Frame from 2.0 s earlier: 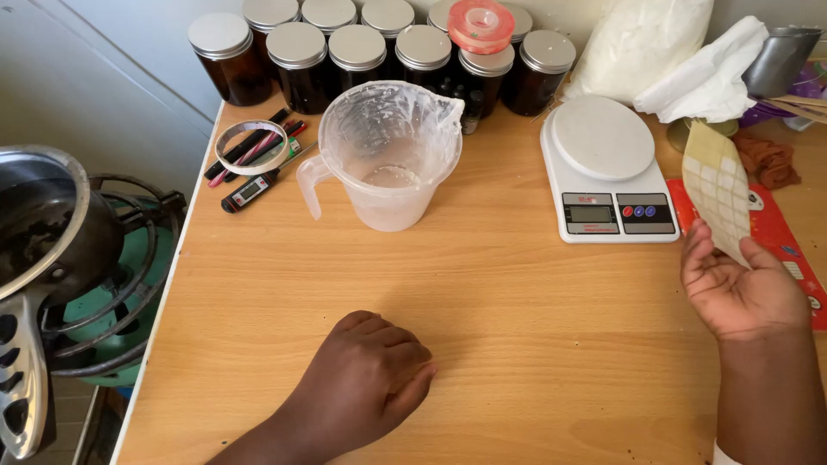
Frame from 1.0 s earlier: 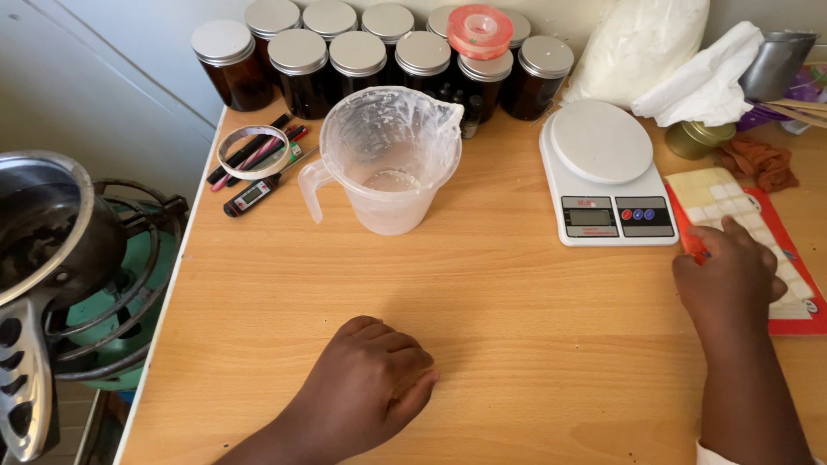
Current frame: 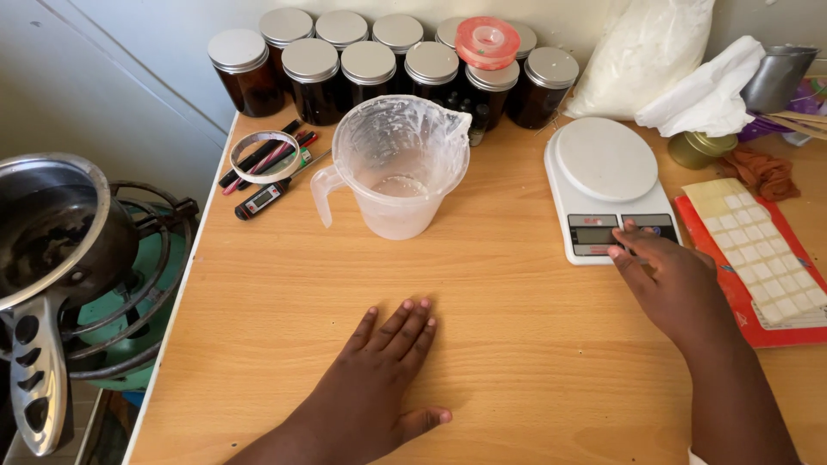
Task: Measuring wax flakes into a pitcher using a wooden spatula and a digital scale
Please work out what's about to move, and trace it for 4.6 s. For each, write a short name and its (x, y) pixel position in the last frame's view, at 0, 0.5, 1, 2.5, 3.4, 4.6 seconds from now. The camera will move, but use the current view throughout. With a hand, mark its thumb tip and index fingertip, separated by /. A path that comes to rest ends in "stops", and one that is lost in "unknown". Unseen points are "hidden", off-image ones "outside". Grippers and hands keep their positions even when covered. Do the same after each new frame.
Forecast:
white digital kitchen scale: (611, 191) (609, 206) (601, 231) (575, 244) stops
translucent plastic pitcher: (399, 167) (399, 167) (399, 167) (416, 160) (615, 164) (619, 160)
left hand: (451, 417)/(436, 320) (446, 411)/(437, 321) (445, 407)/(436, 321) (368, 193)/(354, 176) (561, 194)/(508, 146) (535, 322)/(521, 246)
right hand: (617, 253)/(615, 232) (575, 256)/(648, 212) (568, 294)/(645, 228) (580, 272)/(635, 225) (604, 271)/(642, 224) (614, 262)/(629, 239)

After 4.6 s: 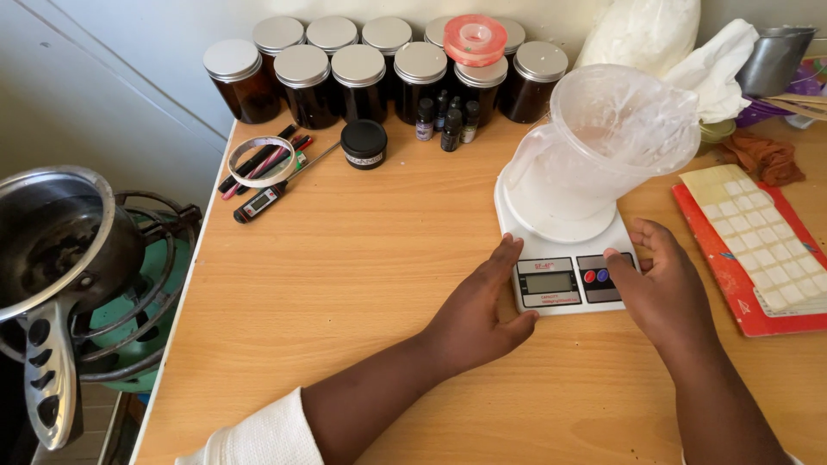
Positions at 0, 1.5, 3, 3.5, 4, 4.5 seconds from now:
left hand: (531, 315)/(516, 240) (541, 312)/(484, 251) (532, 325)/(492, 251) (487, 261)/(435, 205) (511, 246)/(475, 189) (480, 241)/(428, 276)
right hand: (610, 253)/(626, 231) (621, 252)/(639, 229) (620, 249)/(629, 229) (621, 251)/(628, 233) (621, 250)/(631, 232) (743, 127)/(746, 108)

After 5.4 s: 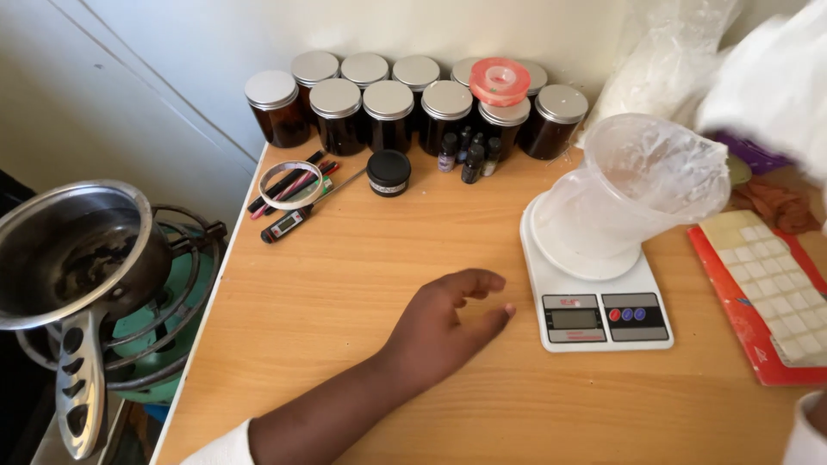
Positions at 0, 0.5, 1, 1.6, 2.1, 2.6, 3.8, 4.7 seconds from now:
wad of white tissue paper: (604, 221) (491, 307) (510, 302) (527, 308) (533, 309) (571, 290) (467, 333) (748, 153)
small white tissue sheet: hidden hidden (413, 310) (400, 292) (372, 318) (376, 315) (350, 312) (350, 312)
left hand: (508, 304)/(502, 287) (449, 320)/(457, 301) (394, 292)/(389, 289) (326, 233)/(319, 244) (441, 333)/(425, 269) (447, 345)/(432, 274) (440, 284)/(475, 283) (398, 281)/(415, 280)

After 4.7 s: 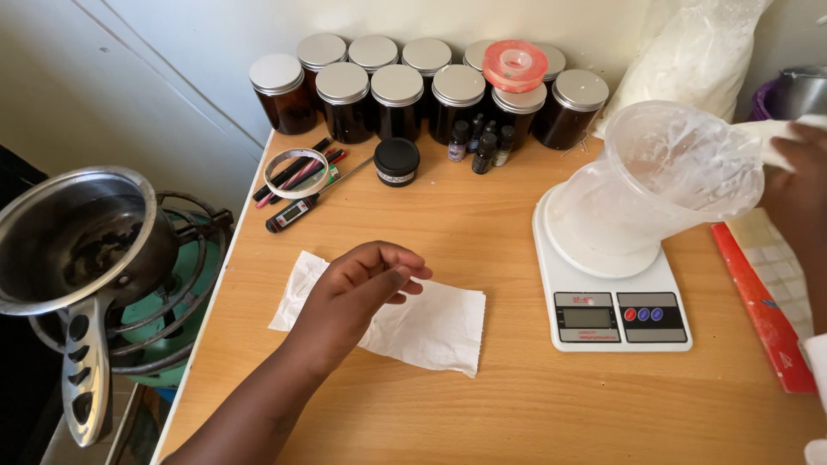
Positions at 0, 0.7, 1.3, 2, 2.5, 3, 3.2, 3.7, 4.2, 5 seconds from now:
wad of white tissue paper: (773, 142) (784, 160) stops
small white tissue sheet: (401, 318) (403, 314) (432, 318) (473, 330) (461, 343) (458, 330) (462, 329) (484, 272) (476, 201) (391, 276)
left hand: (401, 269)/(419, 268) (381, 280)/(387, 279) (420, 310)/(419, 304) (453, 326)/(451, 310) (417, 312)/(439, 304) (445, 332)/(442, 301) (441, 328)/(440, 301) (361, 272)/(366, 260) (353, 267)/(364, 262) (288, 237)/(300, 229)

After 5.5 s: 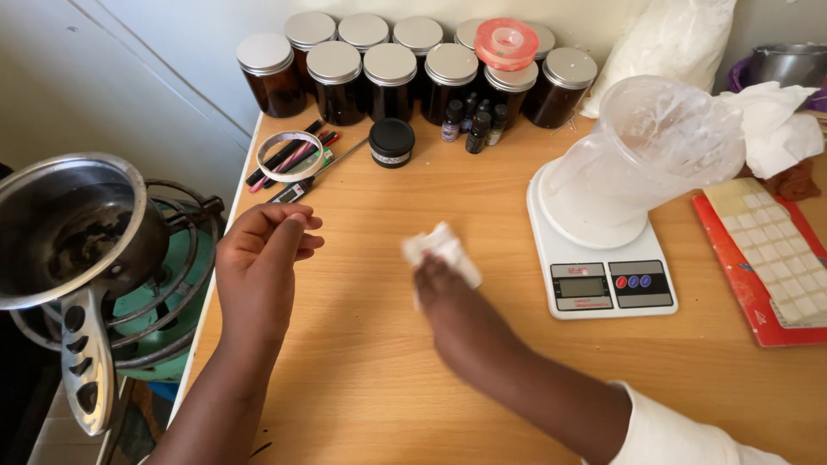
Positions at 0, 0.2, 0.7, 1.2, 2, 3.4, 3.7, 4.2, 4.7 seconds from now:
translucent plastic pitcher: (643, 158) (643, 158) (643, 158) (643, 158) (643, 158) (653, 153) (630, 176) (606, 192) (598, 193)
small white tissue sheet: (441, 257) (400, 325) (442, 332) (434, 380) (644, 285) (694, 244) stops
left hand: (298, 221)/(310, 217) (317, 226)/(328, 218) (431, 329)/(432, 311) (438, 373)/(441, 359) (404, 288)/(401, 286) (385, 272)/(396, 279) stops
right hand: (447, 308)/(416, 270) (444, 338)/(398, 312) (460, 336)/(448, 313) (484, 366)/(447, 378) (669, 281)/(657, 278) (717, 194)/(695, 189) (683, 232)/(662, 206) (664, 244)/(653, 214) (656, 241)/(641, 213)

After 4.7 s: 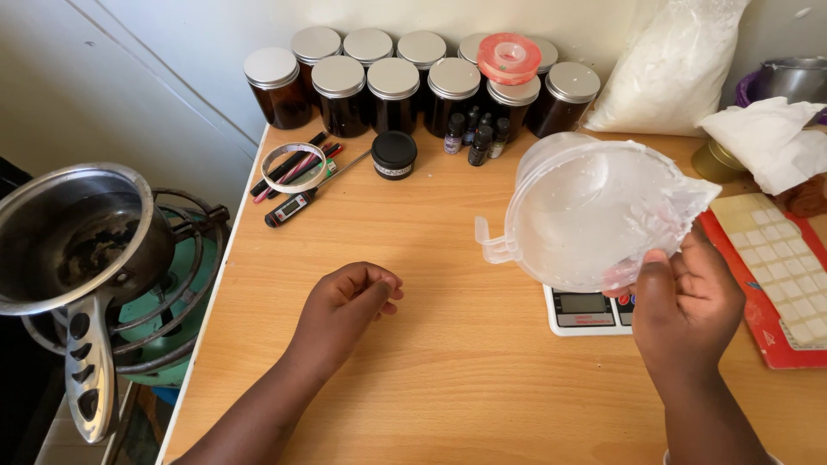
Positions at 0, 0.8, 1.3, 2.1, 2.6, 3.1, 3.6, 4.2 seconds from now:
translucent plastic pitcher: (598, 207) (641, 172) (646, 169) stops
right hand: (657, 257)/(642, 227) (726, 180)/(708, 182) (784, 180)/(727, 194) (624, 221)/(692, 169) (616, 244)/(671, 185) (572, 262)/(652, 211) (573, 246)/(666, 206) (604, 207)/(721, 156)

